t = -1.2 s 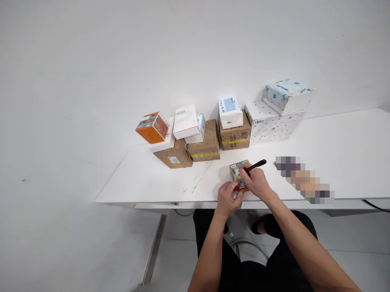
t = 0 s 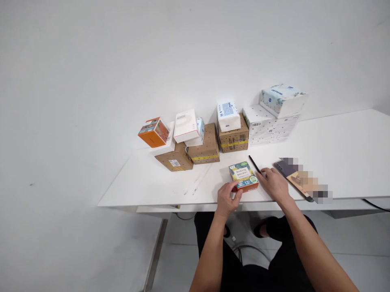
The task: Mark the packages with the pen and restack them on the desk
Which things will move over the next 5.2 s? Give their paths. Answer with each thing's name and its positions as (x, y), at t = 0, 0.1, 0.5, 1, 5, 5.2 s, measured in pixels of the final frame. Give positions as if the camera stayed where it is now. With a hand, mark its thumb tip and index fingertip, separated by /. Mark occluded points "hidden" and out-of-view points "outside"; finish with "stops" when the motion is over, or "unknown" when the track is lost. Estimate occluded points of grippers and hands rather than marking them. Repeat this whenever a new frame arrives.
smartphone with picture on its case: (300, 179) (300, 179) (298, 177) (297, 179) (245, 209) (245, 209)
right hand: (258, 173)/(261, 172) (262, 173)/(263, 173) (284, 177)/(295, 168) (293, 184)/(298, 175) (248, 193)/(229, 191) (247, 194)/(227, 191)

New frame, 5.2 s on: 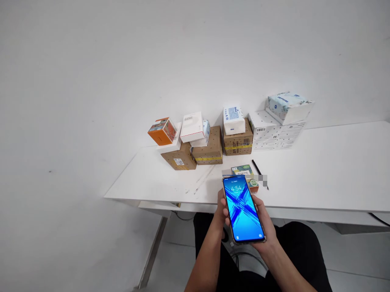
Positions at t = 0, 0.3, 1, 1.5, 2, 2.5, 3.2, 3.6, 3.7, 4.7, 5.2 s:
black pen: (260, 174) (260, 174) (260, 174) (260, 174) (260, 174) (260, 174) (260, 174) (259, 174) (259, 174) (256, 175) (251, 183)
small green-topped orange box: hidden hidden (244, 179) (244, 179) (245, 178) (261, 157) (267, 113) stops
smartphone with picture on its case: (243, 208) (243, 210) (279, 195) (302, 185) (305, 190) stops
white and blue tissue pack: (234, 119) (234, 119) (234, 119) (234, 119) (234, 119) (234, 119) (234, 119) (231, 121) (233, 135) (236, 187) (236, 186)
right hand: (247, 196)/(228, 192) (247, 196)/(228, 193) (289, 187)/(268, 179) (293, 186)/(300, 177) (240, 191)/(247, 175) (254, 168)/(266, 154) (229, 123)/(238, 112) (226, 128)/(231, 120) (230, 146)/(235, 135) (260, 181)/(260, 180) (244, 186)/(245, 184)

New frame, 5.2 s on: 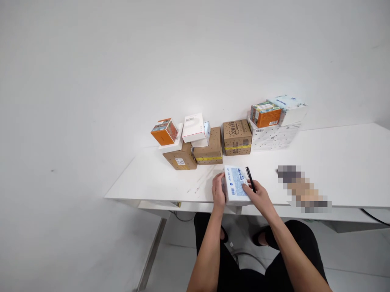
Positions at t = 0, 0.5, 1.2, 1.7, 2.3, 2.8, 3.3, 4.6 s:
black pen: (251, 181) (258, 178) (255, 172) (265, 177) (264, 173) (266, 170) (258, 163) (276, 156)
white and blue tissue pack: (236, 184) (243, 178) (241, 176) (240, 181) (244, 181) (237, 181) (237, 179) (240, 178)
left hand: (219, 177)/(225, 174) (236, 184)/(233, 175) (231, 185)/(227, 175) (220, 183)/(215, 173) (223, 184)/(224, 177) (237, 188)/(232, 177) (236, 187)/(222, 173) (244, 190)/(224, 170)
right hand: (244, 183)/(244, 182) (252, 181)/(251, 179) (252, 178)/(249, 177) (256, 184)/(257, 179) (258, 176)/(256, 180) (258, 172)/(255, 172) (244, 160)/(240, 160) (260, 154)/(256, 160)

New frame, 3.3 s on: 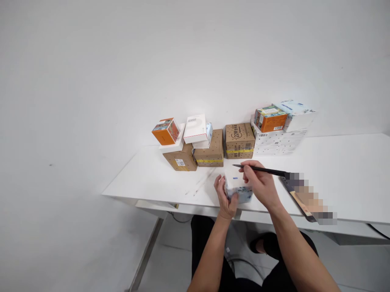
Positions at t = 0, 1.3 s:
black pen: (261, 170) (280, 163)
left hand: (237, 193)/(223, 178) (245, 196)/(225, 174)
right hand: (247, 166)/(243, 165) (264, 161)/(259, 166)

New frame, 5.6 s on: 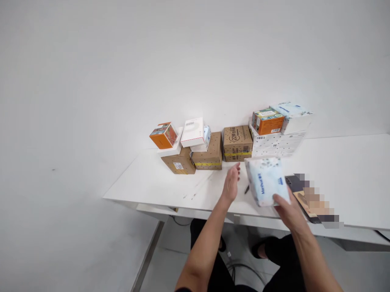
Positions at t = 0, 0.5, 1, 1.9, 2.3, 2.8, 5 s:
black pen: (247, 189) (247, 189) (259, 182) (265, 202) (270, 222) (259, 217) (252, 231)
white and blue tissue pack: (268, 181) (277, 170) stops
dotted brown carton with yellow tape: (237, 143) (238, 142) (238, 157) (238, 197) (239, 194) (234, 184) (235, 190)
left hand: (235, 168)/(241, 163) (254, 143)/(241, 135) (254, 165)/(241, 151) (225, 221)/(224, 196) (216, 212)/(212, 192) (219, 209)/(214, 198) (237, 228)/(243, 221)
right hand: (273, 191)/(275, 176) (272, 181)/(281, 170) (246, 187)/(248, 185) unknown

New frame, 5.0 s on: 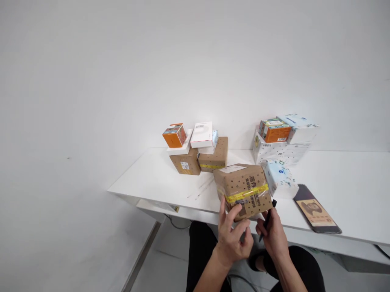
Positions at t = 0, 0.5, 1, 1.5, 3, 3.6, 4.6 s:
black pen: (268, 220) (272, 222) (268, 230) (317, 194) (244, 174) (294, 175) (257, 207)
smartphone with picture on its case: (315, 208) (315, 208) (315, 208) (315, 208) (315, 208) (315, 208) (308, 202)
dotted brown carton with yellow tape: (243, 191) (245, 188) (235, 191) (242, 188) (237, 184) stops
left hand: (243, 229)/(250, 221) (247, 239)/(254, 234) (250, 230)/(257, 225) (256, 213)/(262, 205) (250, 211)/(254, 205) (242, 205)/(247, 201) (237, 203)/(244, 200)
right hand: (268, 206)/(262, 209) (266, 210)/(262, 208) (259, 220)/(255, 222) (306, 177)/(289, 178) (237, 176)/(241, 185) (281, 173)/(276, 178) (295, 199)/(312, 196)

